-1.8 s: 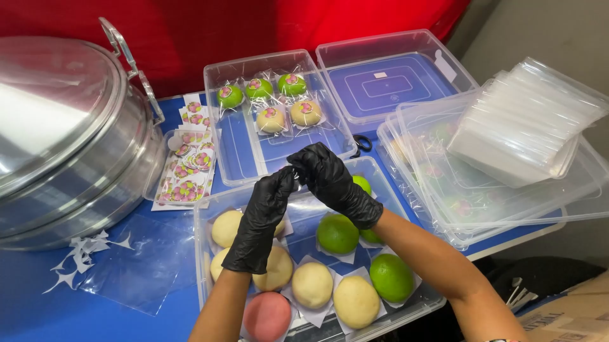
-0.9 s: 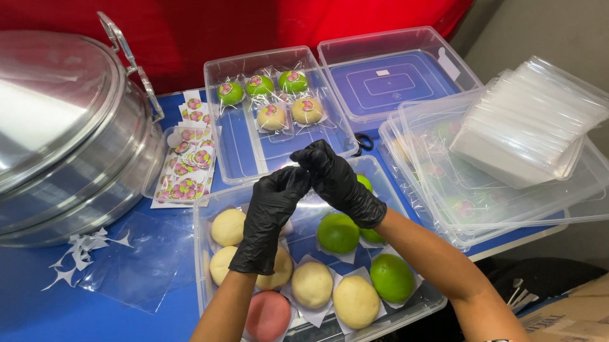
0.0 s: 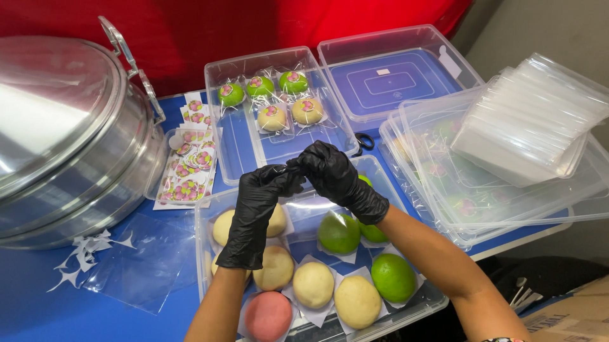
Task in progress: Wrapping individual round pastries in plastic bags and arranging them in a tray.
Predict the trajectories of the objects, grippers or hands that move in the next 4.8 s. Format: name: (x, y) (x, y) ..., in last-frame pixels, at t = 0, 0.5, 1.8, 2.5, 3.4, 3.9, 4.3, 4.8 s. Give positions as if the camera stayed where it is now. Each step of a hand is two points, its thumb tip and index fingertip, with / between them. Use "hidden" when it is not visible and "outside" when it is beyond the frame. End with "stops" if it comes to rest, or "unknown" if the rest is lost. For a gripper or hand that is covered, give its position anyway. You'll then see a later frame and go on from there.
clear plastic bag: (312, 201) (310, 203) (309, 197) (298, 184) (297, 160) (283, 175) (289, 176) (304, 187)
left hand: (299, 177)/(294, 170) (303, 180)/(296, 176) (292, 186)/(283, 176) (285, 176)/(277, 165) (250, 163)/(229, 135) (227, 175)/(240, 137) (219, 157)/(239, 139) (276, 165)/(288, 158)
right hand: (299, 164)/(298, 167) (294, 162)/(292, 162) (300, 158)/(304, 159) (285, 177)/(285, 159) (314, 144)/(304, 122) (299, 192)/(281, 177) (293, 197)/(289, 166) (285, 200)/(281, 166)

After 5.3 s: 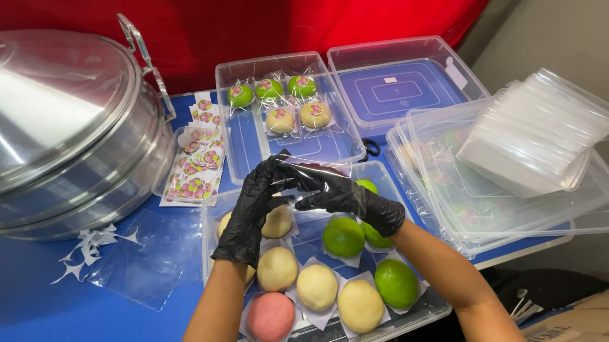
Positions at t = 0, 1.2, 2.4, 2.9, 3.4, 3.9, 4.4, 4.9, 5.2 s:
clear plastic bag: (309, 186) (306, 187) (280, 195) (279, 195) (279, 195) (276, 184) (292, 157) (286, 166) (281, 180)
cream round pastry on paper liner: (276, 220) (276, 220) (276, 220) (271, 226) (270, 228) (290, 197) (350, 125) (333, 140) (328, 190)
left hand: (296, 177)/(289, 159) (275, 169)/(273, 169) (243, 173)/(259, 168) (260, 172)/(260, 166) (258, 172)/(257, 165) (232, 169)/(228, 168) (245, 162)/(242, 158) (250, 159)/(237, 158) (249, 160)/(234, 159)
right hand: (288, 210)/(283, 164) (308, 177)/(307, 154) (276, 215)/(283, 204) (276, 219)/(283, 200) (270, 231)/(266, 196) (289, 211)/(290, 156) (353, 126)/(372, 84) (334, 132)/(340, 111) (335, 188)/(313, 161)

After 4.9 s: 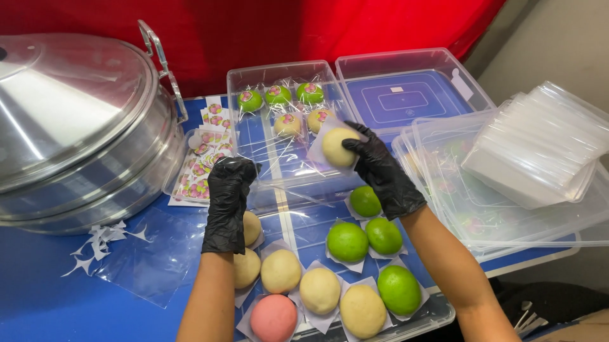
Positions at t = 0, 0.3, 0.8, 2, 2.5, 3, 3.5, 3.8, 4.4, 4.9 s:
clear plastic bag: (293, 171) (287, 185) (295, 185) (306, 177) (304, 188) (305, 186) (301, 172) (300, 180) (301, 176) (305, 179)
cream round pastry on paper liner: (341, 147) (334, 194) (357, 222) (329, 174) (318, 184) (316, 187) (321, 164) (309, 180) (318, 170) (307, 179)
left hand: (258, 164)/(246, 162) (257, 164)/(243, 163) (275, 181)/(261, 174) (278, 185)/(269, 178) (279, 184)/(269, 175) (285, 183)/(278, 179) (253, 163)/(255, 147) (287, 185)/(276, 167) (223, 183)/(271, 146) (268, 175)/(277, 160)
right hand: (341, 140)/(347, 119) (341, 194)/(320, 167) (338, 224)/(309, 193) (335, 168)/(324, 141) (319, 193)/(318, 152) (315, 192)/(316, 149) (315, 163)/(331, 137) (311, 183)/(322, 142) (318, 172)/(333, 128) (308, 181)/(322, 121)

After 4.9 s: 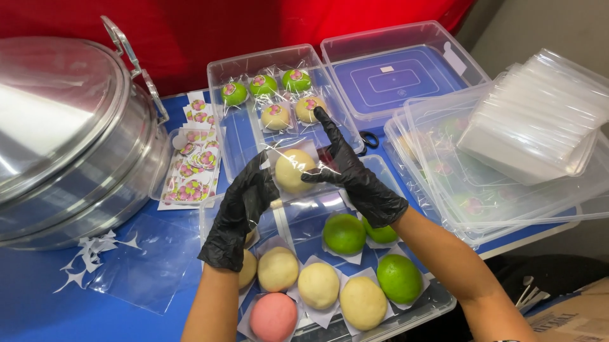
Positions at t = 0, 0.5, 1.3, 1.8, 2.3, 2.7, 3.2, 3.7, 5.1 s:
clear plastic bag: (293, 171) (292, 174) (283, 170) (282, 172) (283, 173) (276, 168) (280, 170) (274, 167) (281, 166)
cream round pastry on paper liner: (295, 171) (289, 175) (274, 174) (275, 176) (275, 177) (268, 171) (276, 173) (270, 169) (293, 166)
left hand: (255, 170)/(263, 153) (294, 178)/(279, 161) (279, 175)/(263, 151) (282, 177)/(265, 154) (287, 180)/(266, 154) (280, 172)/(259, 156) (285, 181)/(265, 153) (273, 178)/(251, 140) (172, 175)/(249, 139)
right hand: (296, 174)/(306, 108) (307, 182)/(320, 116) (307, 162)/(309, 152) (309, 169)/(308, 157) (306, 165)/(306, 155) (305, 169)/(308, 162) (305, 171)/(309, 154) (306, 172)/(309, 161) (303, 166)/(315, 168)

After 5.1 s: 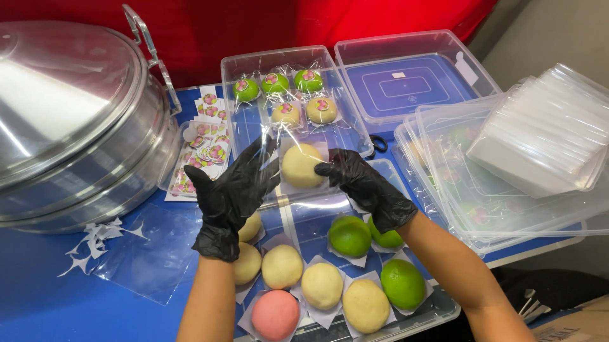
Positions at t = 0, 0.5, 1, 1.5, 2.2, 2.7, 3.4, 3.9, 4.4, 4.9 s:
clear plastic bag: (293, 166) (294, 172) (298, 173) (304, 176) (313, 167) (315, 163) (306, 173) (303, 170) (285, 158) (280, 148)
cream round pastry on paper liner: (304, 166) (302, 168) (298, 171) (292, 175) (297, 161) (300, 155) (288, 175) (279, 172) (261, 162) (275, 160)
left hand: (187, 168)/(263, 136) (239, 170)/(270, 164) (308, 178)/(285, 143) (256, 182)/(280, 161) (293, 162)/(256, 125) (285, 162)/(255, 126) (303, 181)/(292, 164) (289, 171)/(277, 157) (267, 160)/(256, 155) (278, 154)/(270, 151)
right hand: (314, 167)/(325, 170) (302, 174)/(309, 157) (291, 180)/(311, 175) (316, 172)/(320, 159) (303, 165)/(307, 147) (314, 158)/(303, 164) (338, 160)/(323, 156) (335, 149)/(313, 153) (320, 171)/(322, 147) (299, 177)/(309, 148)

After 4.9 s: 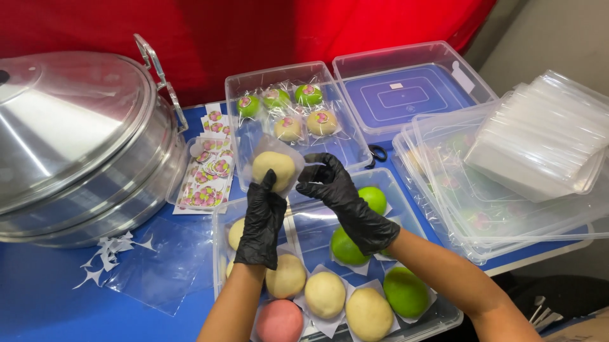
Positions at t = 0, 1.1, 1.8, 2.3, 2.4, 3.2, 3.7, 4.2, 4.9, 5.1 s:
clear plastic bag: (278, 160) (303, 171) (290, 168) (291, 169) (291, 170) (310, 168) (299, 171) (313, 150) stops
cream round pastry on paper liner: (273, 171) (305, 175) (290, 176) (291, 177) (291, 178) (308, 185) (298, 193) (312, 166) stops
left hand: (275, 166)/(269, 163) (287, 166)/(273, 148) (295, 180)/(283, 165) (297, 188)/(281, 169) (298, 188)/(284, 168) (284, 157)/(299, 163) (268, 156)/(282, 153) (294, 178)/(288, 172) (325, 197)/(318, 187) (307, 197)/(296, 172)
right hand: (297, 187)/(306, 159) (322, 149)/(324, 147) (302, 196)/(308, 138) (302, 202)/(309, 140) (305, 195)/(312, 139) (327, 154)/(344, 118) (311, 196)/(320, 131) (319, 168)/(346, 105) stops

